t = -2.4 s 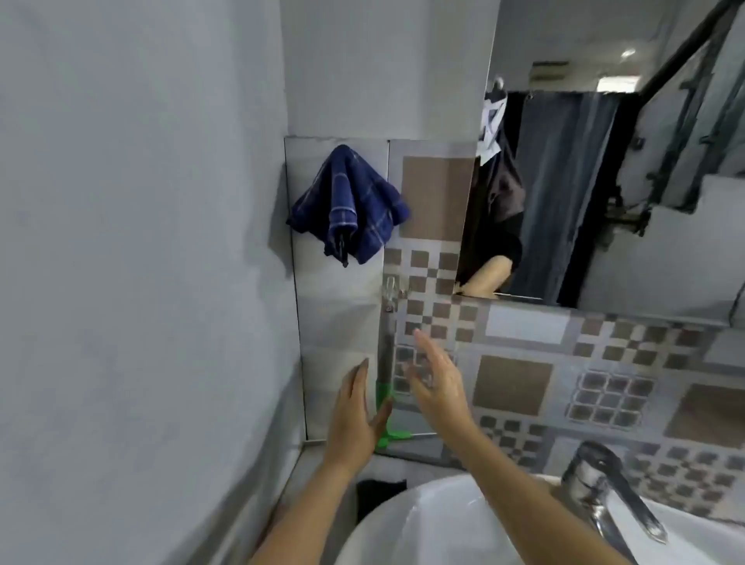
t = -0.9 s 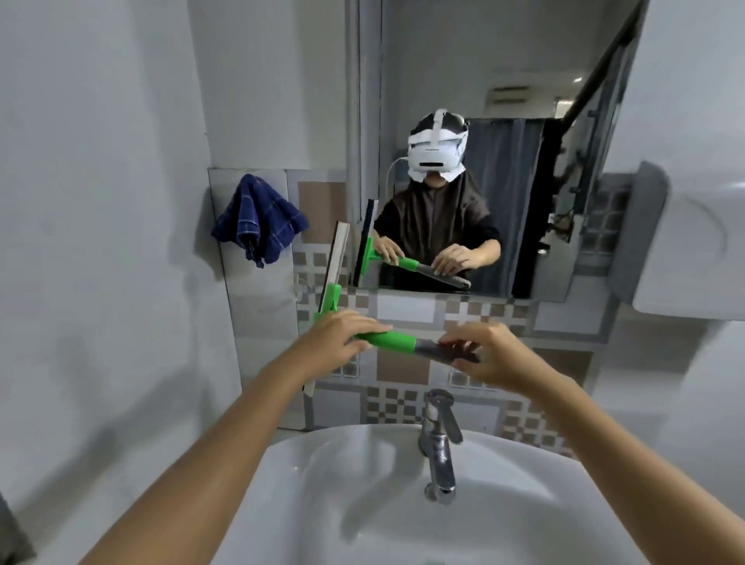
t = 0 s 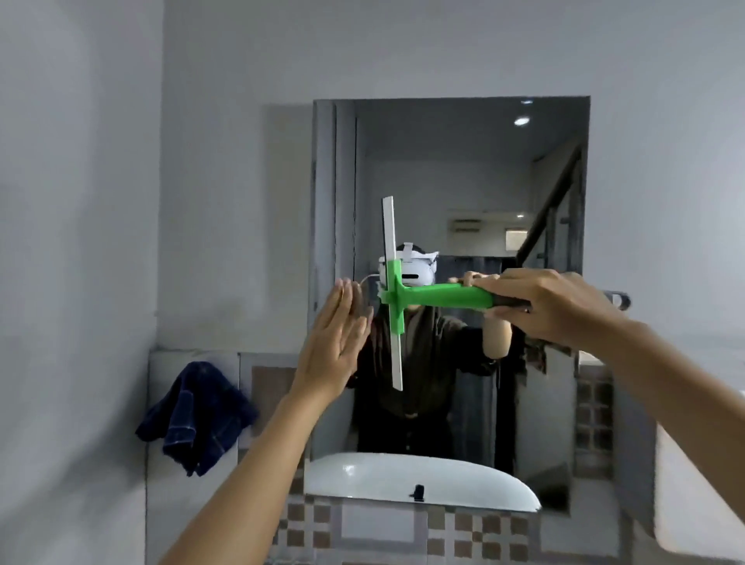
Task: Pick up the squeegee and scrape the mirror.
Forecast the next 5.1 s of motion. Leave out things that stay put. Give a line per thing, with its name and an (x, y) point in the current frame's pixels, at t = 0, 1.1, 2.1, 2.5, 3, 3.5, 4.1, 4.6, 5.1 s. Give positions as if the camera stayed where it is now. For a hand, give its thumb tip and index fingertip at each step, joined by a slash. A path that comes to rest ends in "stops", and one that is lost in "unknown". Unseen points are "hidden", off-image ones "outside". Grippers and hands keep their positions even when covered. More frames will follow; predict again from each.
green and grey squeegee: (448, 296) (382, 185) (536, 193) (553, 207) (515, 229) (433, 252) (368, 277) (421, 286) (543, 292)
left hand: (367, 321)/(357, 283) (363, 337)/(337, 298) (367, 334)/(340, 296) (367, 335)/(341, 296) (367, 336)/(342, 298) (362, 347)/(341, 301) (356, 381)/(338, 334) (355, 382)/(336, 352) (355, 381)/(332, 346)
right hand: (491, 316)/(467, 281) (414, 189)/(399, 164) (555, 225)/(560, 196) (558, 243)/(570, 222) (498, 256)/(516, 249) (423, 283)/(448, 269) (374, 317)/(395, 288) (445, 309)/(437, 263) (562, 315)/(555, 269)

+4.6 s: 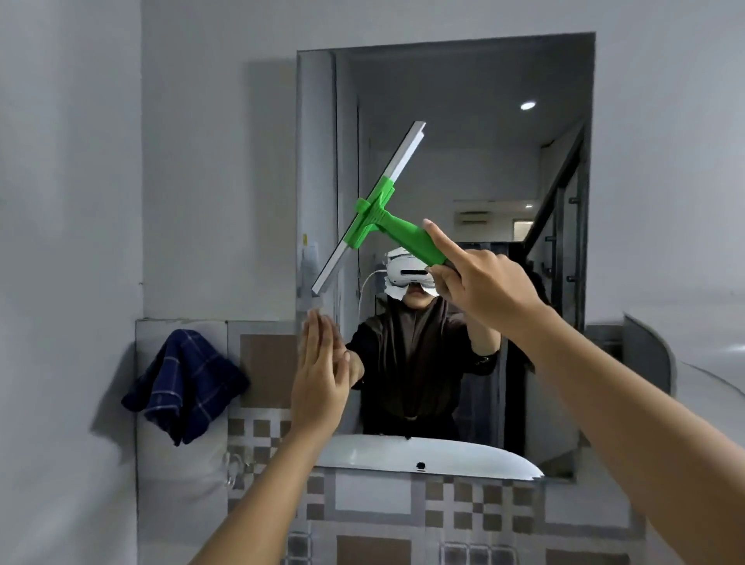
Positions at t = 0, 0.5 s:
green and grey squeegee: (410, 235) (535, 236)
right hand: (437, 263)/(427, 213) (564, 265)/(556, 215)

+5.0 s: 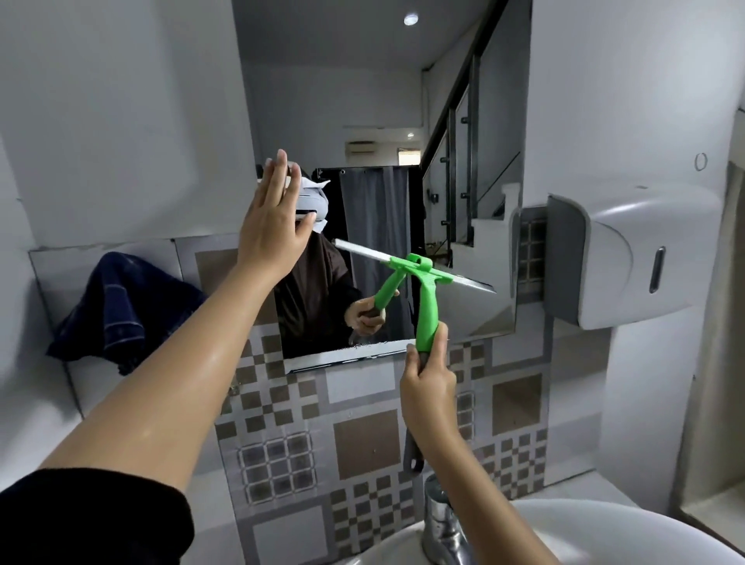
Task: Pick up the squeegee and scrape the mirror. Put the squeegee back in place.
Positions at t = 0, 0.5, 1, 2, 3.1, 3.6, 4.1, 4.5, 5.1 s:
green and grey squeegee: (427, 312) (393, 328) (472, 331) (447, 359) (365, 435) (377, 452) (317, 455) (217, 473) outside
left hand: (305, 213)/(292, 160) (315, 236)/(297, 188) (319, 236)/(297, 191) (316, 259)/(302, 209) (328, 317)/(313, 273) (344, 432)/(342, 392) (303, 450)/(281, 427) (234, 493)/(210, 439) outside/(181, 548)
right hand: (411, 345)/(440, 313) (424, 364)/(424, 312) (480, 372)/(491, 330) (434, 378)/(443, 363) (369, 470)/(383, 421) (396, 438)/(358, 396) (341, 396)/(355, 354) (218, 439)/(264, 360) (184, 558)/(195, 478)

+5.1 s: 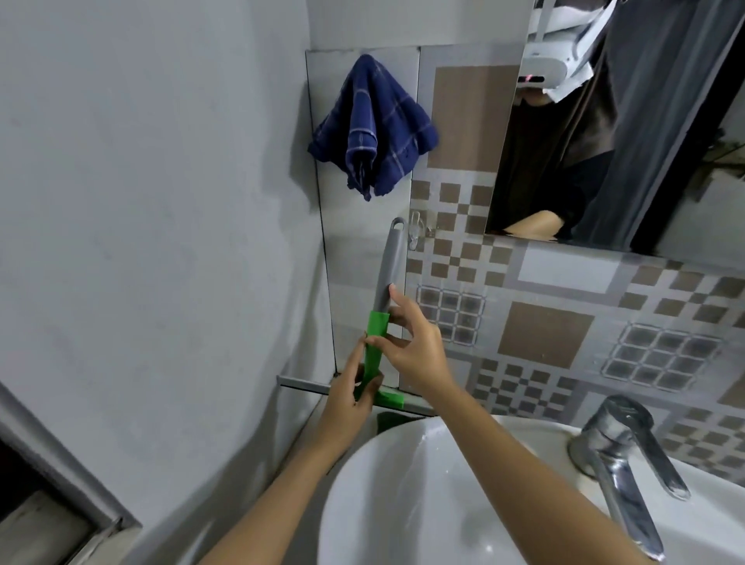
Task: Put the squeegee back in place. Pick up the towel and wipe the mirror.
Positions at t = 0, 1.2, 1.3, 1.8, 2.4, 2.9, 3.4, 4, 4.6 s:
green and grey squeegee: (375, 338) (398, 339) (399, 336) (393, 303) stops
blue plaid towel: (371, 126) (371, 126) (371, 126) (371, 126) (377, 136) (394, 98) (392, 185) (572, 233) (702, 333)
left hand: (384, 377)/(370, 332) (407, 378)/(392, 339) (408, 375)/(395, 336) (379, 332)/(380, 306) (365, 77)/(363, 43) (379, 65)/(364, 24) (417, 100)/(441, 88) (584, 118)/(626, 53) outside
right hand: (371, 339)/(388, 289) (395, 351)/(406, 307) (396, 350)/(407, 307) (407, 320)/(415, 292) (402, 117)/(403, 110) outside outside outside/(650, 79) outside

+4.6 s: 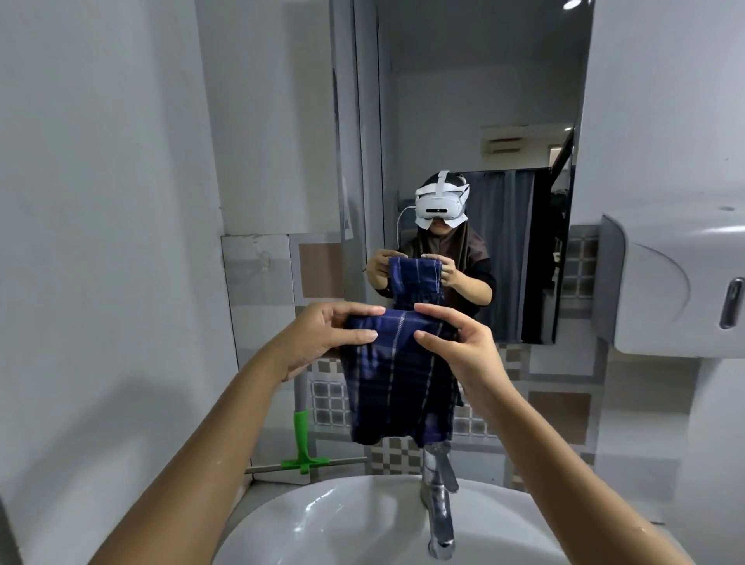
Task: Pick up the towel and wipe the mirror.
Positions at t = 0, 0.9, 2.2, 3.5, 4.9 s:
blue plaid towel: (399, 373) (436, 162) (441, 110) (387, 95) (510, 210)
left hand: (376, 334)/(386, 310) (410, 126)/(405, 96) (377, 147)/(359, 111) (387, 227)/(365, 190) (391, 313)/(372, 276)
right hand: (413, 335)/(411, 308) (444, 101)/(448, 90) (393, 99)/(428, 54) (349, 105)/(358, 63) (467, 219)/(487, 181)

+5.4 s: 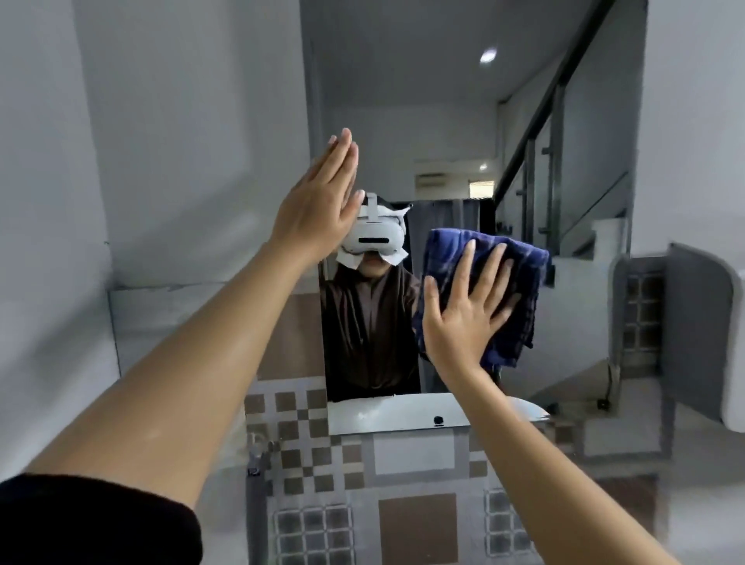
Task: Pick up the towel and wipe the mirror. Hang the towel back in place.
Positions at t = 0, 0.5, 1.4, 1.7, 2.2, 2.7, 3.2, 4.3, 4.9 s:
blue plaid towel: (483, 297) (504, 333) (372, 399) (370, 400) (268, 491) outside outside (168, 368) (179, 367)
left hand: (359, 187)/(351, 138) (366, 226)/(348, 177) (316, 355)/(322, 356) (318, 353)/(326, 356) (271, 404)/(285, 403) (171, 443)/(190, 448) (198, 488)/(211, 455) (145, 315)/(154, 301) (165, 347)/(176, 325)
right hand: (423, 279)/(463, 243) (473, 368)/(463, 323) (319, 393)/(357, 357) (331, 408)/(363, 366) (307, 432)/(298, 404) (182, 515)/(178, 479) (259, 424)/(263, 422) (188, 310)/(185, 311) (185, 327)/(189, 310)

